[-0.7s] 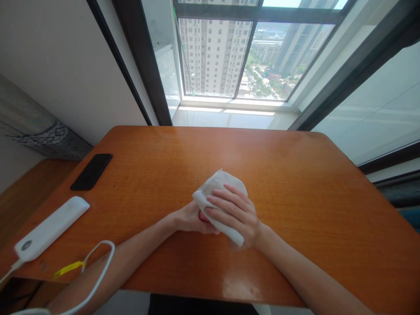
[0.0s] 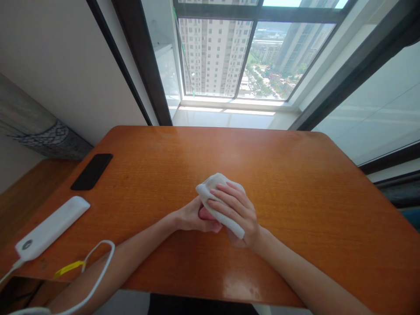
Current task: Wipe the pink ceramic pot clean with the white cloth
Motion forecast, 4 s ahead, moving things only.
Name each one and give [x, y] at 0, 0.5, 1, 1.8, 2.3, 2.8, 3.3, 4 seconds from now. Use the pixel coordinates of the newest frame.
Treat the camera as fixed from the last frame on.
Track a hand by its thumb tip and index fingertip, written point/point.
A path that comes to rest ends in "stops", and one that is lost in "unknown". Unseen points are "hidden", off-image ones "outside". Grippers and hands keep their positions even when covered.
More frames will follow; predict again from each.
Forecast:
pink ceramic pot: [209, 215] [219, 209] [213, 218] [216, 210] [218, 208] [221, 213] [218, 220] [223, 211]
white cloth: [220, 199] [225, 183] [221, 202] [229, 192] [228, 185] [227, 184] [221, 186] [236, 188]
left hand: [224, 228]/[221, 216] [222, 234]/[226, 192] [220, 237]/[223, 208] [222, 229]/[227, 194] [222, 230]/[226, 193] [220, 244]/[226, 191] [219, 256]/[211, 193] [224, 249]/[218, 188]
right hand: [225, 229]/[209, 206] [233, 187]/[216, 183] [229, 229]/[214, 203] [235, 205]/[221, 185] [235, 189]/[219, 182] [235, 184]/[219, 184] [229, 190]/[213, 190] [224, 197]/[223, 185]

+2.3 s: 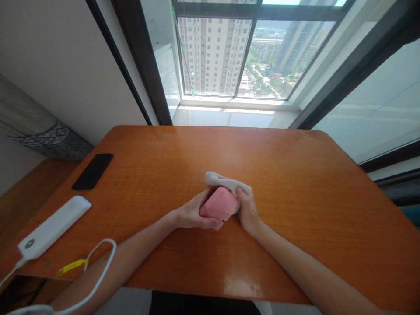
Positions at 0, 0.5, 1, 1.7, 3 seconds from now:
pink ceramic pot: [219, 207] [221, 211] [219, 218] [224, 209] [205, 200]
white cloth: [228, 184] [227, 182] [222, 185] [236, 187] [218, 192]
left hand: [223, 228]/[227, 192] [221, 242]/[226, 190] [220, 254]/[212, 192] [224, 247]/[219, 186] [212, 205]/[210, 190]
right hand: [235, 187]/[219, 181] [236, 182]/[219, 183] [229, 189]/[213, 189] [225, 196]/[223, 184] [217, 212]/[212, 187]

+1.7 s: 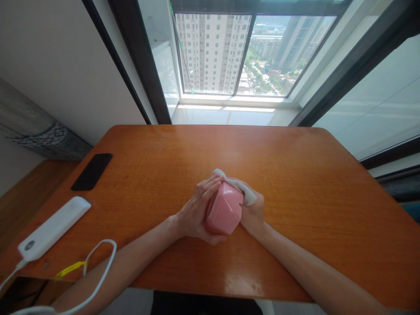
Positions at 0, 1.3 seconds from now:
pink ceramic pot: [224, 208] [206, 200]
white cloth: [237, 186] [219, 191]
left hand: [225, 246]/[219, 186] [213, 205]/[210, 189]
right hand: [225, 195]/[224, 183] [217, 212]/[212, 186]

